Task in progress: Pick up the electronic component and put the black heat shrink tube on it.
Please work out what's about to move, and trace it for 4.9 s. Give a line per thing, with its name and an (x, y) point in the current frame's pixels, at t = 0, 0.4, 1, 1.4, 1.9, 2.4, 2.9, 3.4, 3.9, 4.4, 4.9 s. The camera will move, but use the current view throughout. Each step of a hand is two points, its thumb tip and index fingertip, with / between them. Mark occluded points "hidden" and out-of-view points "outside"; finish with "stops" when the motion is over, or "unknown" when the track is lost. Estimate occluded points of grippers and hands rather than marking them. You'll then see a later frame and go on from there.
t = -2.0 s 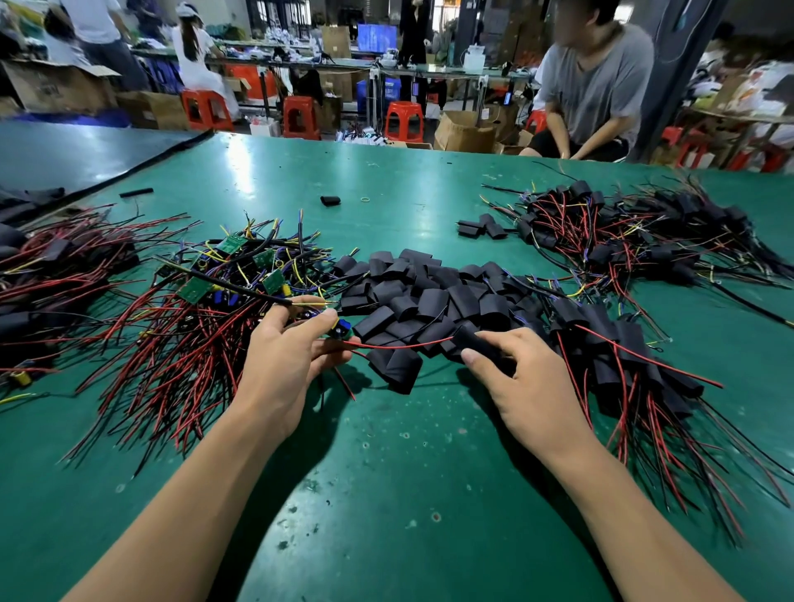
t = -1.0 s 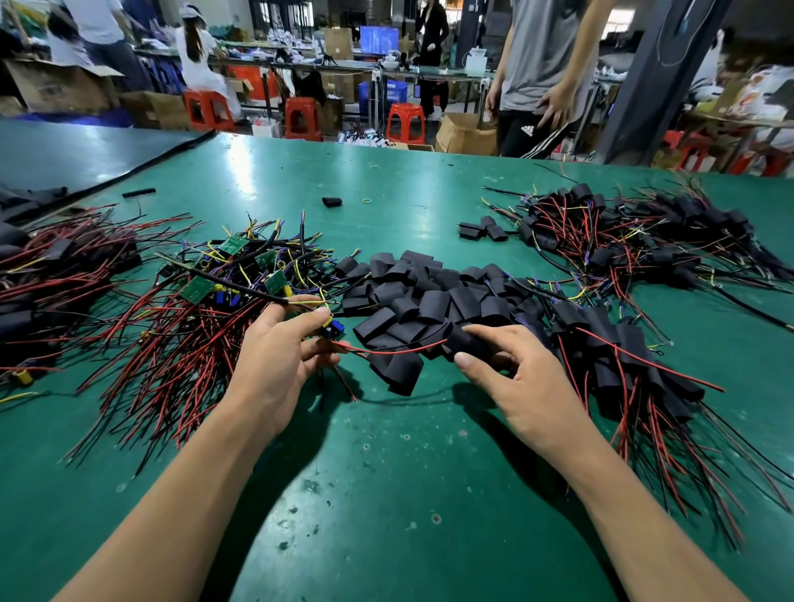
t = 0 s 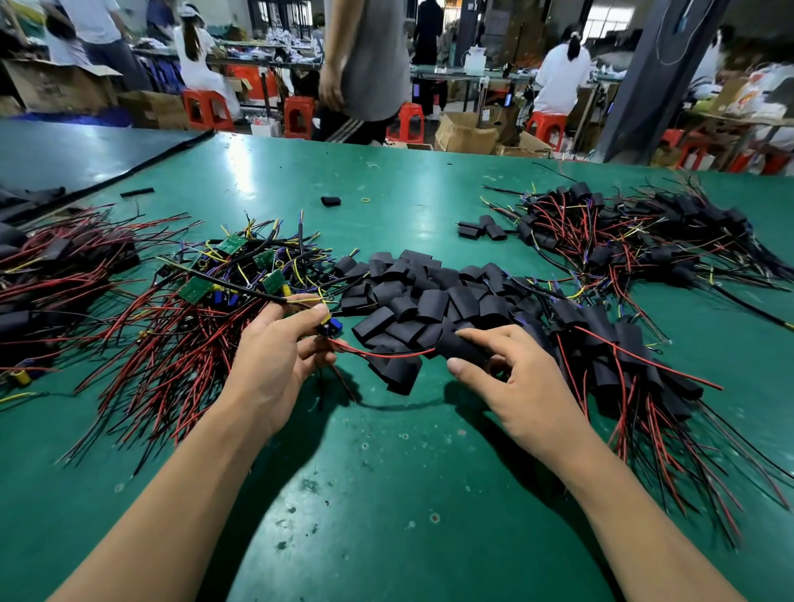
small circuit board with wires: (329, 325) (321, 306) (365, 329) (361, 329) (362, 335) (424, 334) (421, 343) (425, 344) (430, 345) (433, 351) (443, 347)
black heat shrink tube: (463, 349) (457, 359) (496, 318) (498, 310) (471, 343) (463, 340) (455, 347) (455, 347) (450, 348) (448, 352) (454, 348)
left hand: (325, 308)/(321, 302) (314, 290)/(309, 300) (373, 318)/(368, 320) (379, 335)/(358, 322) (383, 341)/(351, 330) (413, 344)/(408, 331) (410, 346)/(408, 341) (415, 356)/(410, 341) (419, 354)/(412, 340) (416, 345)/(426, 354) (419, 351)/(427, 344)
right hand: (450, 363)/(454, 332) (440, 378)/(437, 346) (504, 322)/(484, 305) (503, 310)/(493, 317) (447, 341)/(440, 335) (450, 329)/(441, 338) (447, 336)/(430, 348) (451, 333)/(428, 351) (437, 349)/(416, 341) (426, 361)/(419, 340) (428, 353)/(420, 343)

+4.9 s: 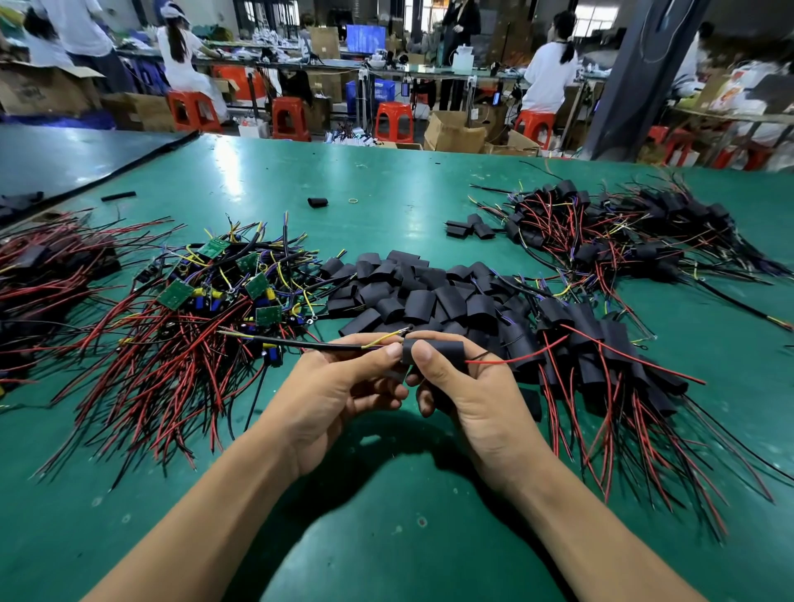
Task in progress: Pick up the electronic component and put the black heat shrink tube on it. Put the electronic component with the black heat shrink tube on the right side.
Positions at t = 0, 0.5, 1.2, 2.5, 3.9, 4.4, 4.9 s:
small circuit board with wires: (422, 351) (422, 351) (528, 307) (547, 315) stops
black heat shrink tube: (433, 353) (429, 351) (529, 310) (547, 315) stops
small circuit board with wires: hidden hidden hidden (287, 309) (465, 350) (432, 376) (429, 388)
black heat shrink tube: hidden hidden hidden (502, 398) (482, 391) (452, 409) (456, 395)
left hand: (403, 354)/(412, 347) (401, 360)/(397, 349) (382, 343)/(373, 345) (297, 320)/(282, 290) (435, 382)/(450, 330) (414, 356)/(427, 367) (430, 407)/(431, 360)
right hand: (412, 356)/(404, 346) (456, 318)/(401, 334) (540, 296)/(510, 304) (530, 306)/(508, 337) (473, 309)/(452, 322) (419, 365)/(412, 387) (405, 390)/(410, 373)

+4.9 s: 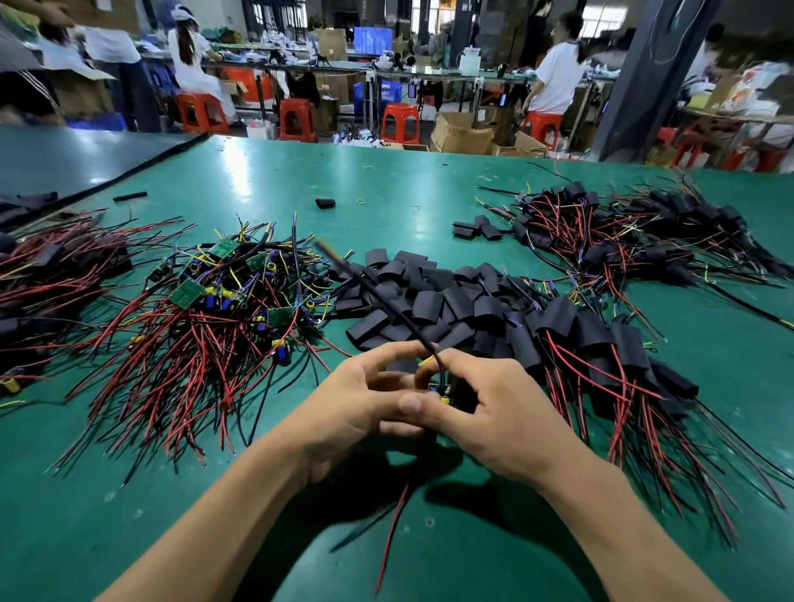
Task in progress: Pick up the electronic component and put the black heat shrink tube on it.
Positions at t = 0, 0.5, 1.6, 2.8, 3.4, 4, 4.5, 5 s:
small circuit board with wires: (437, 387) (370, 337) (346, 310) (338, 305) (348, 311) (407, 323) (416, 325) (416, 332)
black heat shrink tube: (464, 395) (472, 388) (504, 317) (493, 317) (483, 320) (484, 310) (455, 322) (445, 330)
left hand: (437, 406)/(439, 360) (373, 328)/(359, 304) (346, 306)/(329, 312) (340, 304)/(326, 304) (355, 312)/(341, 312) (392, 322)/(405, 323) (398, 322)/(395, 322) (405, 333)/(411, 333)
right hand: (413, 389)/(417, 372) (434, 399)/(448, 352) (505, 317)/(512, 313) (505, 313)/(481, 312) (478, 320)/(478, 316) (493, 314)/(469, 315) (452, 337)/(458, 317) (442, 347)/(449, 327)

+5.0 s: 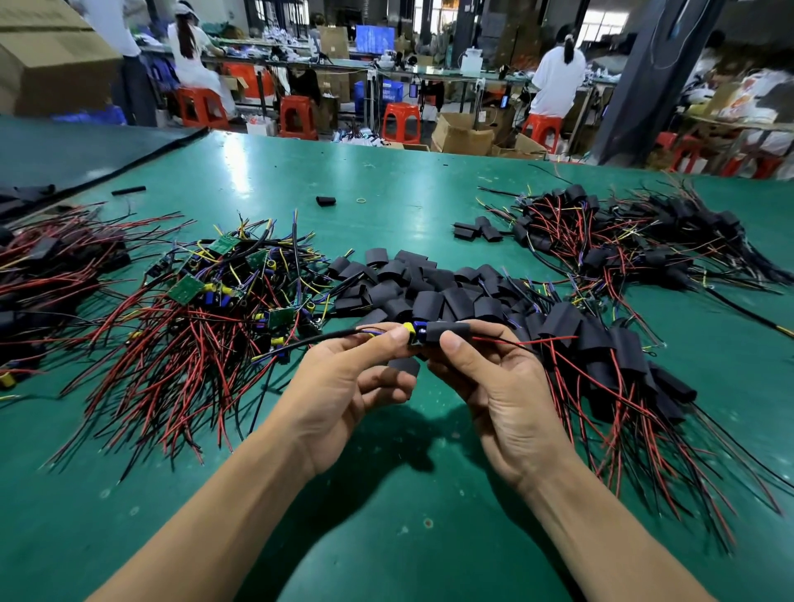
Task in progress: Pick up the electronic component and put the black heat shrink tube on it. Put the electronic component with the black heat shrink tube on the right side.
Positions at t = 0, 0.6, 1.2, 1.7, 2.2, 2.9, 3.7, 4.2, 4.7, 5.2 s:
small circuit board with wires: (418, 333) (420, 335) (426, 338) (419, 340) (420, 337) (598, 333) (590, 344) stops
black heat shrink tube: (448, 331) (446, 331) (441, 335) (425, 339) (425, 337) (598, 335) (590, 344) stops
small circuit board with wires: hidden hidden hidden hidden hidden hidden (308, 323) (311, 341) (307, 300) (369, 310)
black heat shrink tube: hidden hidden hidden hidden hidden (399, 374) (399, 374) (399, 374) (406, 390) (454, 388)
left hand: (408, 334)/(413, 333) (409, 336)/(420, 345) (420, 337)/(427, 342) (421, 348)/(409, 334) (401, 337)/(406, 333) (334, 332)/(326, 321) (313, 338)/(310, 327) (315, 332)/(314, 335) (297, 290)/(307, 304) (367, 324)/(378, 298)
right hand: (445, 348)/(451, 328) (445, 343)/(449, 333) (436, 338)/(439, 329) (426, 342)/(401, 335) (433, 352)/(425, 330) (618, 298)/(568, 303) (464, 344)/(460, 350) (416, 388)/(415, 378) (396, 413)/(387, 381) (433, 401)/(437, 380)

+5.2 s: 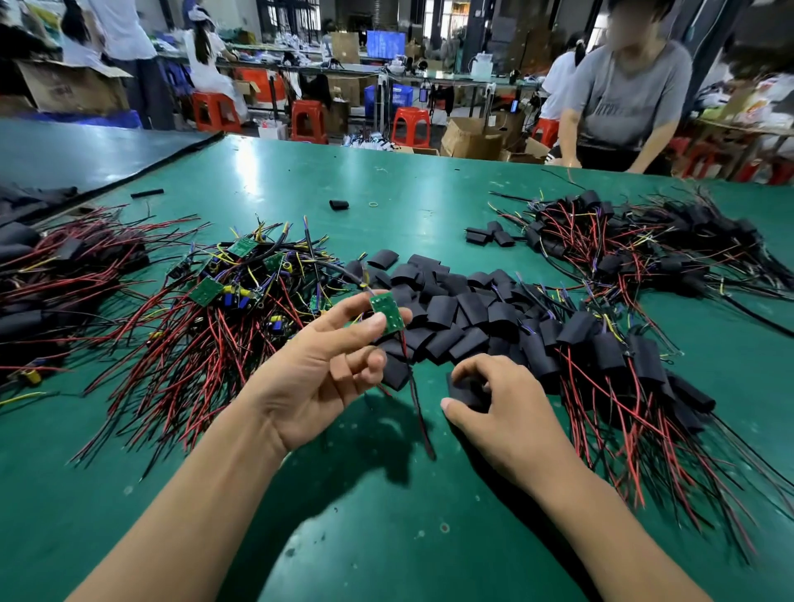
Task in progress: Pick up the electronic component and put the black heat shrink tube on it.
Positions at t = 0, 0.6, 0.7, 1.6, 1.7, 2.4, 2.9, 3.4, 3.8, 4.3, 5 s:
small circuit board with wires: (387, 313) (383, 365) (382, 365) (359, 335) (361, 334) (392, 339) (435, 339) (440, 346) (447, 340) (448, 342) (451, 346)
black heat shrink tube: (469, 392) (477, 389) (475, 389) (523, 325) (529, 324) (498, 333) (479, 335) (466, 340) (472, 337) (468, 342) (467, 344)
left hand: (385, 328)/(395, 301) (391, 344)/(388, 355) (391, 344)/(386, 357) (362, 338)/(364, 339) (362, 338)/(364, 340) (393, 335)/(395, 338) (422, 338)/(423, 342) (431, 337)/(439, 351) (434, 339)/(440, 340) (439, 342)/(438, 337) (444, 353)/(439, 339)
right hand: (447, 405)/(451, 384) (456, 396)/(466, 359) (458, 399)/(464, 357) (524, 321)/(548, 309) (527, 320)/(552, 308) (500, 330)/(524, 312) (484, 336)/(509, 306) (467, 345)/(493, 305) (475, 340)/(490, 310) (471, 338)/(480, 319) (478, 337)/(473, 330)

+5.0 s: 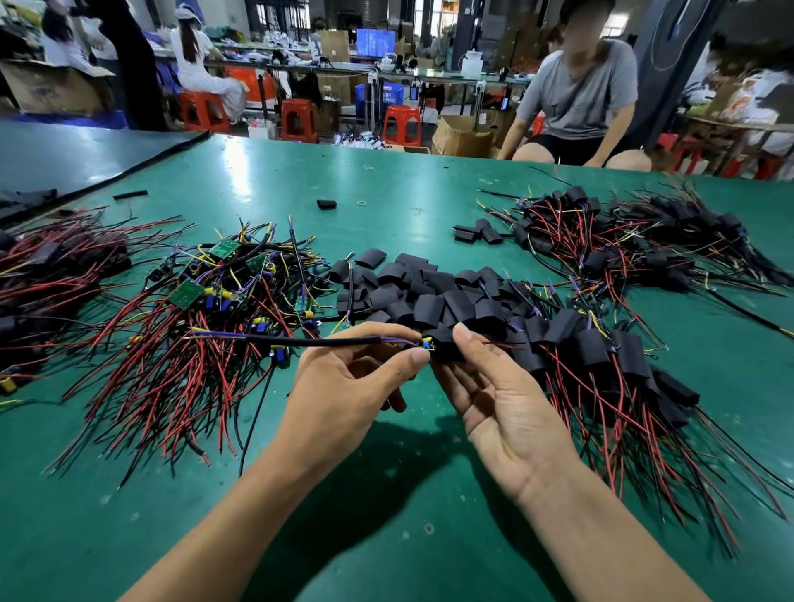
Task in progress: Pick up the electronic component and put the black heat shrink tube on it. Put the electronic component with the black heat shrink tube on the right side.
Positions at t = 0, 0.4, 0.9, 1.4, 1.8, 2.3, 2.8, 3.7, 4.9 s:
small circuit board with wires: (433, 346) (431, 346) (415, 343) (435, 353) (427, 349) (431, 354) (425, 357) (430, 357) (588, 316)
black heat shrink tube: (449, 344) (445, 346) (442, 349) (455, 355) (447, 351) (449, 354) (433, 359) (435, 357) (588, 316)
left hand: (424, 354)/(420, 340) (424, 354)/(417, 346) (403, 335)/(399, 358) (422, 355)/(416, 355) (416, 359)/(409, 353) (431, 367)/(421, 366) (422, 375)/(430, 349) (417, 350)/(421, 357) (357, 350)/(339, 310)
right hand: (459, 337)/(456, 330) (448, 343)/(437, 333) (470, 315)/(433, 331) (476, 316)/(434, 344) (453, 331)/(435, 345) (462, 325)/(422, 344) (445, 331)/(387, 347) (454, 327)/(405, 369) (522, 311)/(491, 322)

